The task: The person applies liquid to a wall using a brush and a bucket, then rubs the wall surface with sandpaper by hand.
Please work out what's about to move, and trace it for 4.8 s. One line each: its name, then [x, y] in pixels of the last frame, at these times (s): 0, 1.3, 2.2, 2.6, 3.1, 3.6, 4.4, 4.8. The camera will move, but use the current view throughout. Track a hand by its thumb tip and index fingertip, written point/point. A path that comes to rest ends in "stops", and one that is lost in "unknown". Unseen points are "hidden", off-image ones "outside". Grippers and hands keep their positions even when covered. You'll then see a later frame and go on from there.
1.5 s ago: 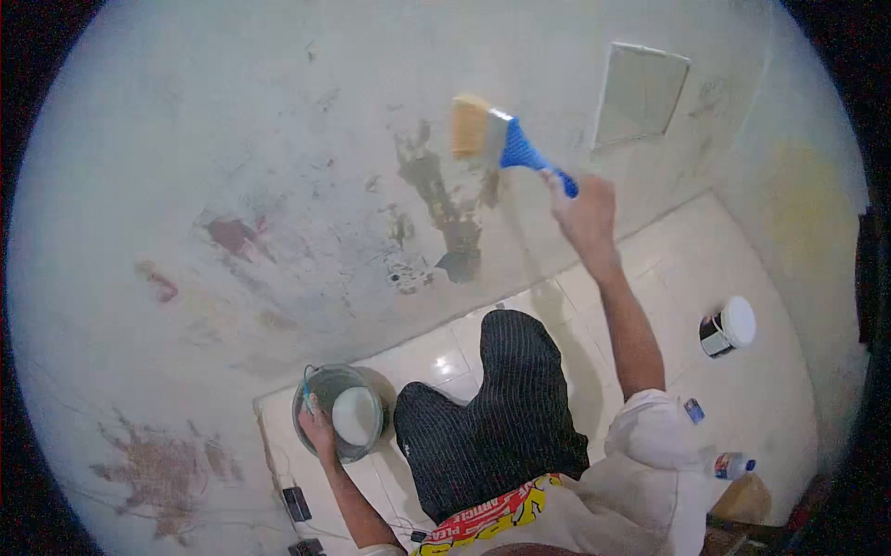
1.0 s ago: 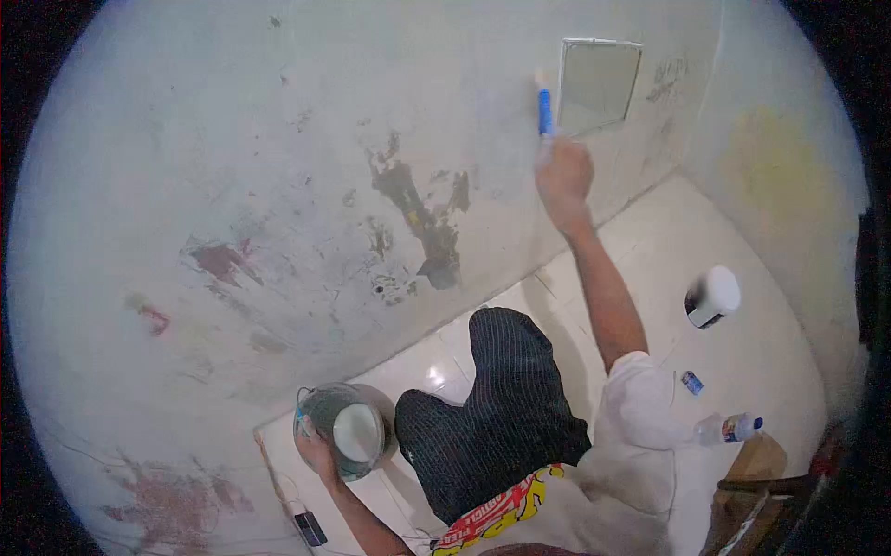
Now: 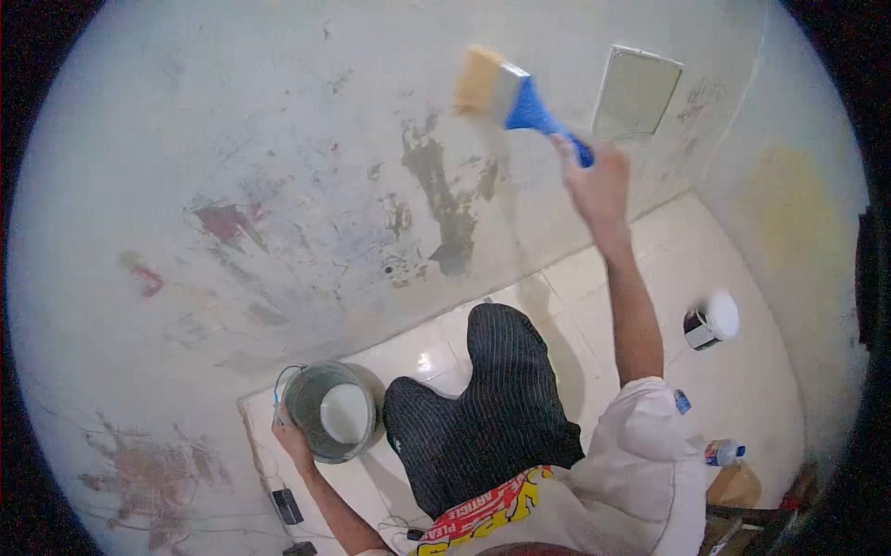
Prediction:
blue-handled paintbrush: [521, 101] [387, 96] [619, 45] [330, 71] [232, 124] [583, 20] outside [228, 310]
right hand: [558, 138]/[567, 134] [442, 118]/[454, 109] [631, 62]/[648, 68] [353, 147]/[367, 117] [285, 155]/[295, 135] [624, 45]/[636, 44] [444, 62]/[454, 57] [271, 321]/[284, 310]

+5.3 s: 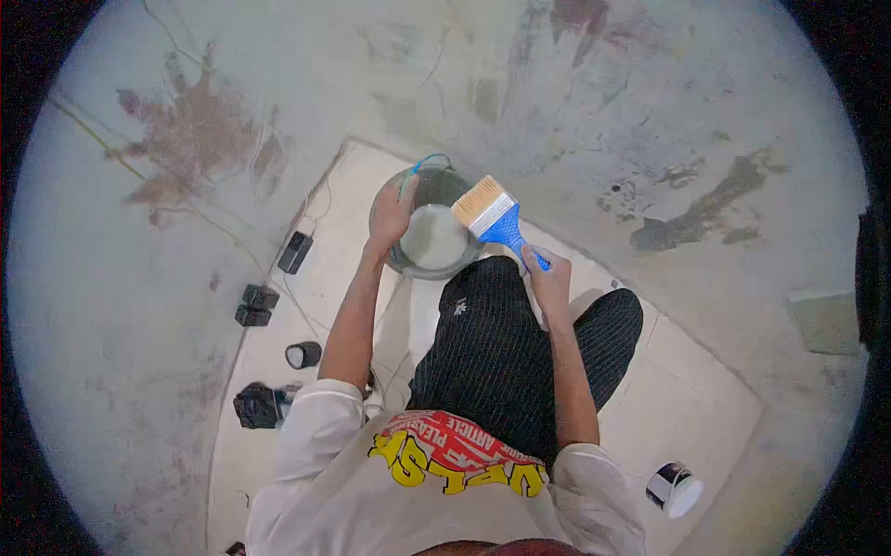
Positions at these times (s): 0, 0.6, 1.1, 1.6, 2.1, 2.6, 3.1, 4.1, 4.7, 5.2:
blue-handled paintbrush: [500, 222] [447, 256] [434, 256] [430, 255] [431, 253] [438, 255] [435, 257] [459, 268] [456, 267] outside
left hand: [416, 176]/[416, 184] [410, 184]/[413, 200] [409, 183]/[409, 203] [408, 184]/[413, 199] [415, 187]/[416, 203] [412, 185]/[414, 201] [410, 185]/[413, 200] [363, 220]/[359, 215] [373, 246]/[367, 240] [373, 244]/[368, 252]
right hand: [527, 247]/[523, 252] [461, 237]/[461, 234] [448, 240]/[452, 238] [443, 250]/[458, 248] [447, 254]/[457, 250] [454, 253]/[462, 254] [453, 257]/[463, 259] [479, 285]/[474, 289] [474, 286]/[473, 287] [557, 14]/outside

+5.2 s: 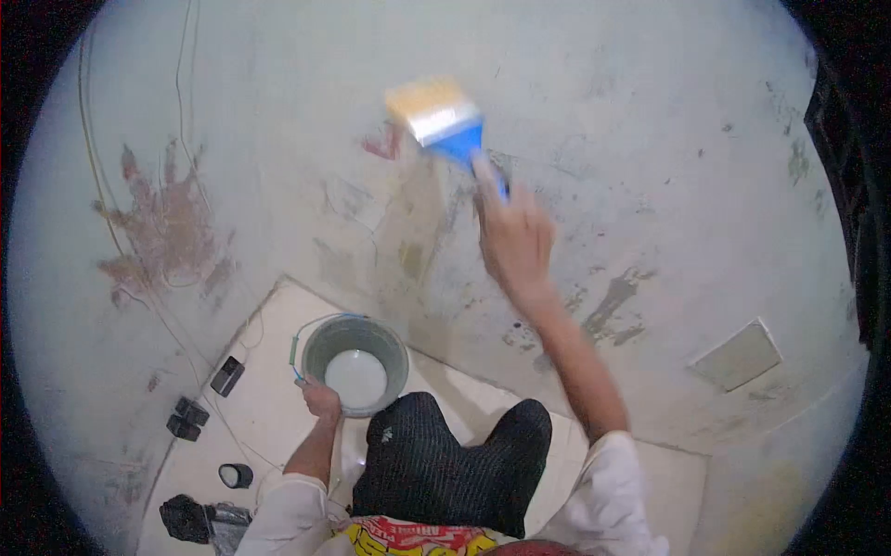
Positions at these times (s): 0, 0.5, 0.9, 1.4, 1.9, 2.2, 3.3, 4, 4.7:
blue-handled paintbrush: [452, 135] [561, 91] [755, 266] [707, 203] [610, 118] [526, 71] [549, 90] [455, 71] [749, 294]
right hand: [487, 197]/[484, 158] [612, 135]/[586, 101] [772, 300]/[772, 273] [657, 146]/[657, 149] [325, 48]/[322, 48] [556, 99]/[553, 95] [487, 100]/[486, 93] [479, 91]/[475, 90] [755, 325]/[759, 329]

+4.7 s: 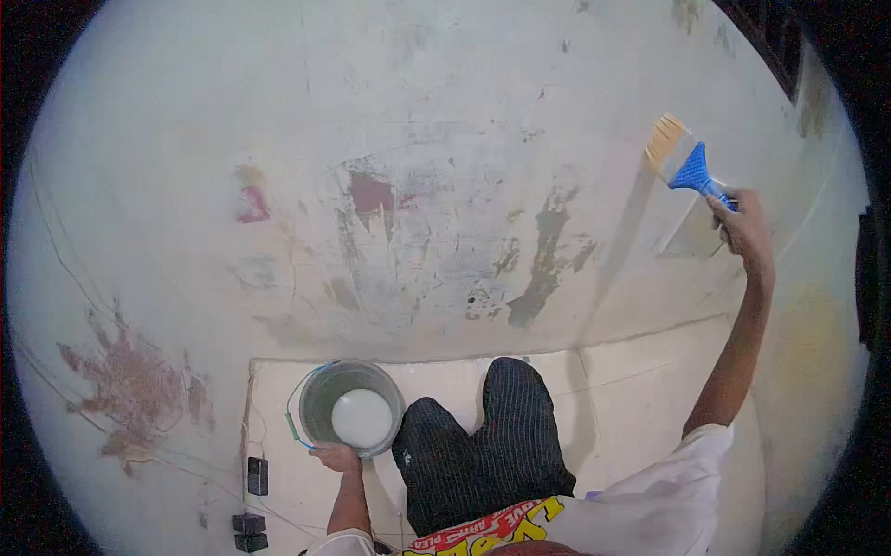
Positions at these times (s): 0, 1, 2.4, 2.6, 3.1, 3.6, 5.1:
blue-handled paintbrush: [689, 165] [219, 198] [288, 222] [341, 206] [673, 217] [645, 207] [617, 247]
right hand: [710, 196]/[716, 196] [243, 232]/[249, 228] [317, 255]/[314, 236] [386, 246]/[384, 241] [682, 250]/[684, 258] [632, 249]/[639, 252] [611, 268]/[615, 286]

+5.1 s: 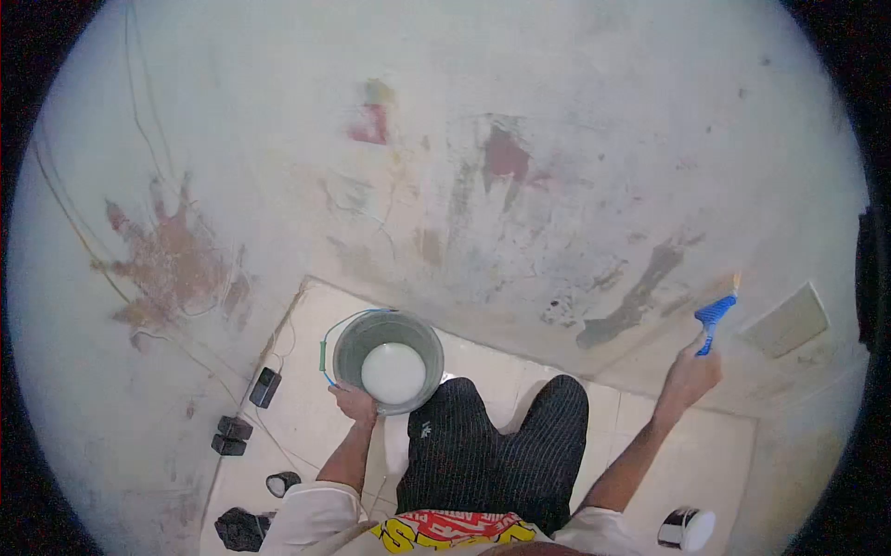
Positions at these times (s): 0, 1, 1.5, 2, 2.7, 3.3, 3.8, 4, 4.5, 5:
blue-handled paintbrush: [716, 313] [479, 96] [761, 327] [572, 203] [570, 275] [567, 354] [489, 378] [505, 374] stops
right hand: [703, 331]/[698, 350] [521, 147]/[536, 155] [758, 340]/[762, 356] [541, 274]/[556, 268] [580, 318]/[588, 317] [563, 393]/[560, 391] [510, 399]/[509, 406] [521, 394]/[517, 403] [521, 395]/[518, 400] [520, 397]/[520, 396]

